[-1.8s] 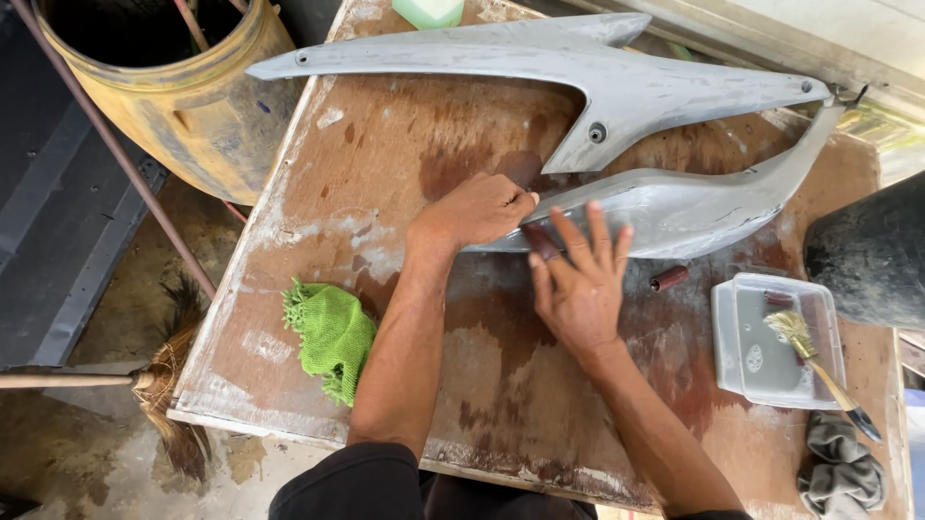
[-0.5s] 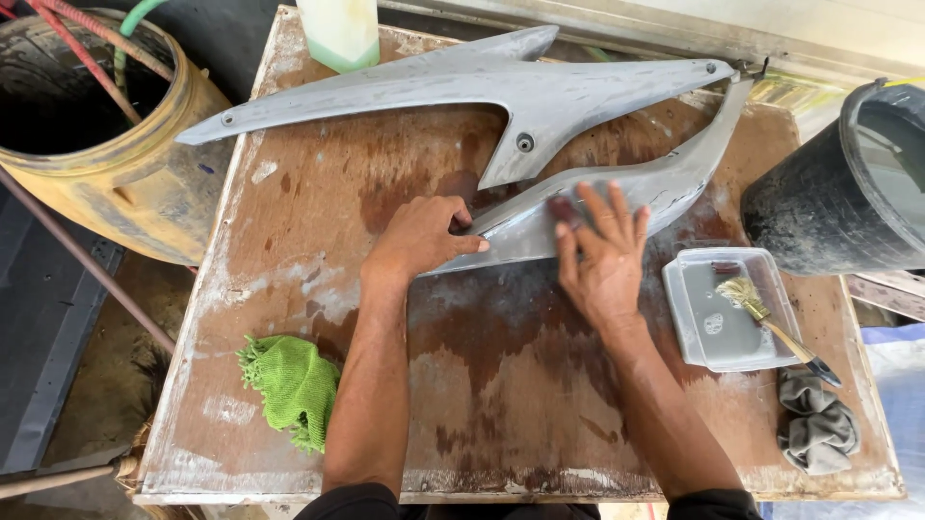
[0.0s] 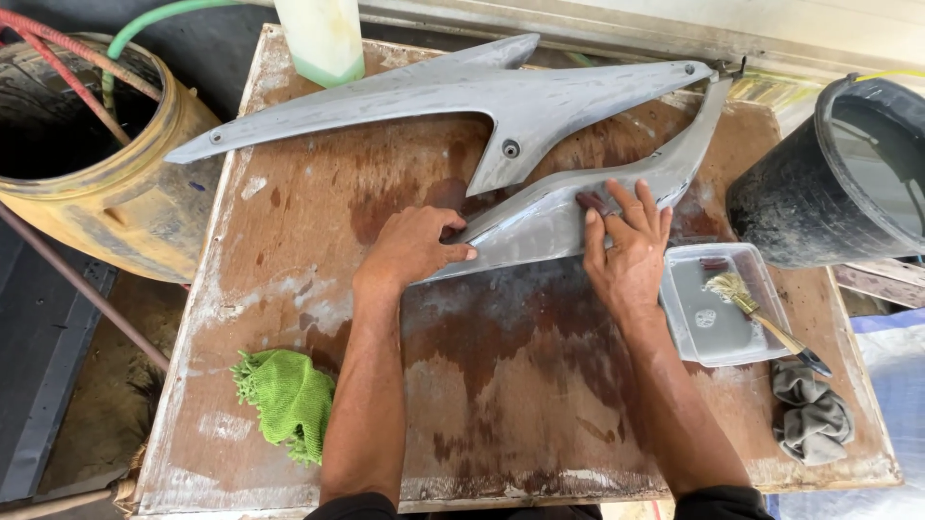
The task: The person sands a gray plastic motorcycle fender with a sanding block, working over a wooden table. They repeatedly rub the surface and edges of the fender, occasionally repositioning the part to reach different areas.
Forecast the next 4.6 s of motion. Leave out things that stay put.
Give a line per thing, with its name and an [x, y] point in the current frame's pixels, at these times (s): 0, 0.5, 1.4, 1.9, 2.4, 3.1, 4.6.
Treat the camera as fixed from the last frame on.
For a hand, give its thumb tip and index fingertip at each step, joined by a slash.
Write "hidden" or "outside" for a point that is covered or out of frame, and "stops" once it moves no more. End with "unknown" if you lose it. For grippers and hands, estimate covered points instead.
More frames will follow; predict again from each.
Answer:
curved gray plastic fender panel: [574, 214] [574, 216] [583, 210] [580, 213] [582, 214] [588, 211] [596, 211]
dark red sanding block: [593, 205] [569, 222] [560, 217] [596, 197] [608, 187] [591, 228] [598, 235]
left hand: [470, 256]/[463, 229] [483, 248]/[463, 232] [524, 228]/[524, 192] [528, 219]/[523, 195] [529, 217]/[523, 193] [535, 227]/[520, 193] [530, 220]/[522, 195]
right hand: [590, 217]/[592, 222] [563, 229]/[560, 238] [554, 231]/[548, 214] [589, 210]/[591, 194] [602, 202]/[601, 197] [583, 238]/[582, 238] [596, 239]/[583, 235]

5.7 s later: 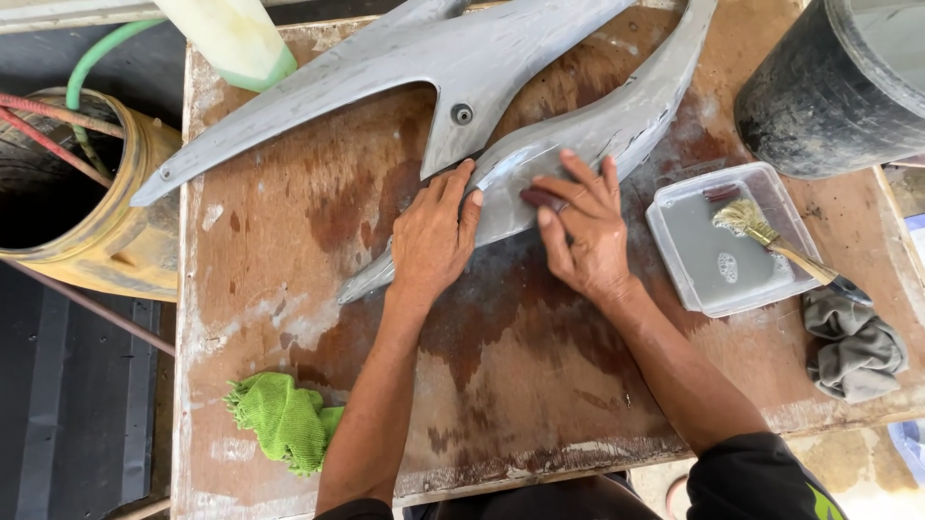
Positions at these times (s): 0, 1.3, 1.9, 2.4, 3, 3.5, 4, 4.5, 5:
dark red sanding block: [542, 199] [539, 174] [559, 173] [543, 192] [586, 175] [558, 207] [552, 209] [552, 207] [558, 201]
left hand: [476, 193]/[469, 163] [477, 192]/[469, 163] [477, 192]/[470, 161] [475, 190]/[468, 159] [476, 189]/[469, 159] [516, 218]/[485, 155] [518, 243]/[482, 154] stops
right hand: [539, 204]/[524, 193] [534, 186]/[529, 174] [553, 182]/[552, 189] [540, 199]/[532, 198] [582, 185]/[569, 168] [548, 217]/[539, 193] [542, 224]/[534, 197] [547, 219]/[536, 199] [553, 213]/[545, 195]

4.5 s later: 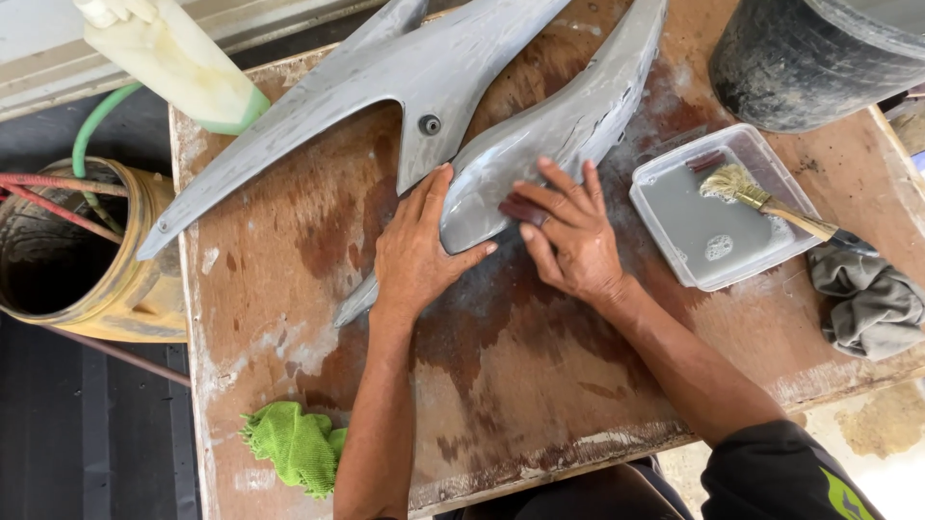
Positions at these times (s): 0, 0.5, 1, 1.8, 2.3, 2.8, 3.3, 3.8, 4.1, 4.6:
dark red sanding block: [523, 211] [528, 204] [515, 212] [511, 182] [502, 191] [534, 148] [494, 175] [528, 144] [500, 173] [533, 159]
right hand: [519, 224]/[508, 205] [524, 218]/[516, 200] [508, 223]/[501, 208] [505, 199]/[502, 189] [498, 203]/[499, 199] [528, 168]/[530, 159] [493, 191]/[484, 170] [525, 159]/[521, 144] [501, 190]/[494, 176] [533, 167]/[531, 167]

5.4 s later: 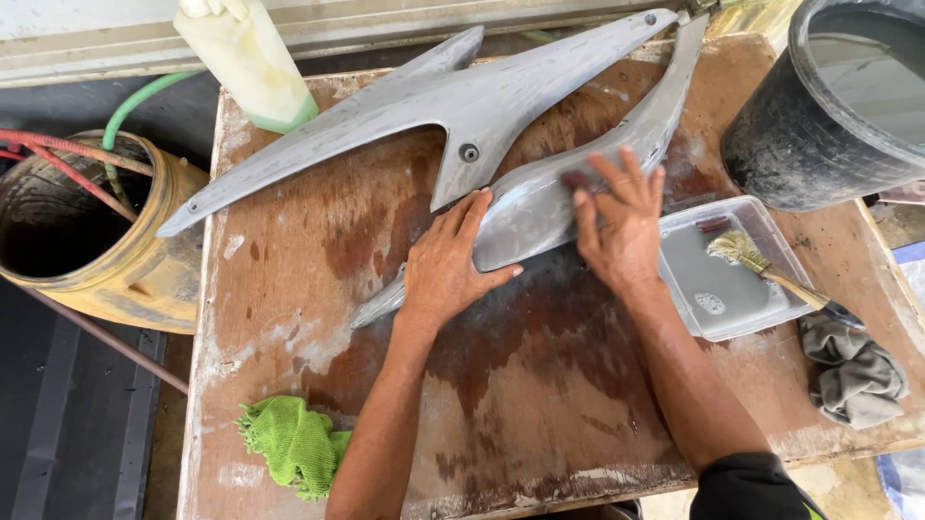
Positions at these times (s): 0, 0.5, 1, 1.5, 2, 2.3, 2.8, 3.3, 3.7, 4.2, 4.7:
curved gray plastic fender panel: [548, 199] [527, 214] [505, 224] stops
dark red sanding block: [581, 183] [563, 193] [535, 209] [554, 199] [547, 226] [563, 219] [570, 206] [563, 186] [577, 179] [580, 176] [566, 183]
left hand: [515, 272]/[487, 191] [474, 284]/[461, 198] [514, 280]/[480, 200] [510, 269]/[488, 190] [516, 266]/[488, 191] [522, 260]/[489, 191] [505, 233]/[487, 193] [480, 223]/[488, 194] stops
right hand: [580, 190]/[579, 199] [559, 208]/[553, 195] [531, 221]/[535, 228] [549, 215]/[545, 211] [544, 236]/[533, 223] [555, 231]/[546, 214] [566, 214]/[555, 204] [562, 200]/[553, 194] [573, 191]/[564, 189] [579, 184]/[574, 203] [565, 194]/[553, 195]

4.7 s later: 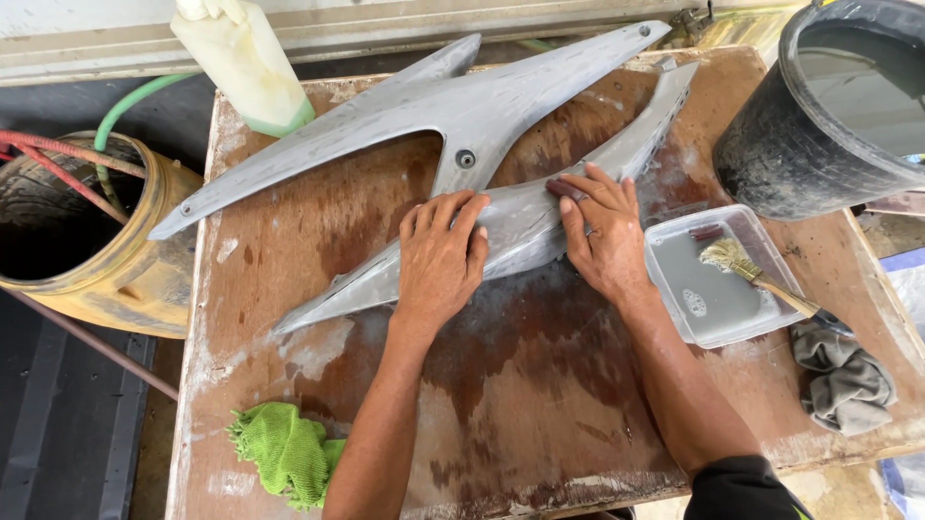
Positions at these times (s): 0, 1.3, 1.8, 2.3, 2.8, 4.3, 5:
curved gray plastic fender panel: [503, 230] [497, 232] [499, 231] [501, 228] [499, 230] [488, 242] [491, 241]
dark red sanding block: [565, 189] [512, 197] [492, 203] [559, 184] [555, 193] [568, 205] [573, 210]
left hand: [480, 230]/[486, 200] [454, 225]/[463, 198] [447, 228]/[458, 203] [476, 224]/[487, 194] [496, 229]/[504, 200] [536, 269]/[505, 195] [530, 281]/[501, 204]
right hand: [564, 200]/[552, 202] [510, 211]/[513, 220] [488, 219]/[490, 217] [555, 198]/[556, 197] [551, 207]/[547, 197] [565, 217]/[555, 199] [573, 221]/[573, 233]

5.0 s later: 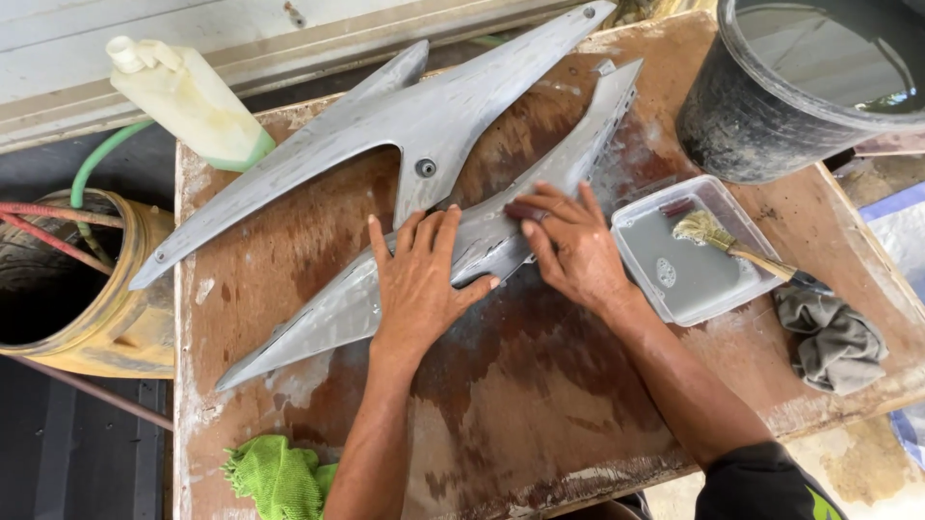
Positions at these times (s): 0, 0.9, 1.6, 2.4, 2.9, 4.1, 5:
dark red sanding block: [523, 212] [494, 256] [480, 264] [494, 240] [511, 221] [489, 222] [500, 224]
left hand: [493, 286]/[454, 214] [486, 282]/[454, 214] [479, 290]/[454, 215] [480, 289]/[453, 216] [481, 290]/[454, 217] [484, 289]/[442, 205] [481, 291]/[474, 226]
right hand: [522, 224]/[527, 234] [490, 269]/[483, 258] [478, 275]/[468, 261] [493, 252]/[484, 238] [506, 233]/[507, 230] [487, 236]/[479, 224] [501, 234]/[502, 245]

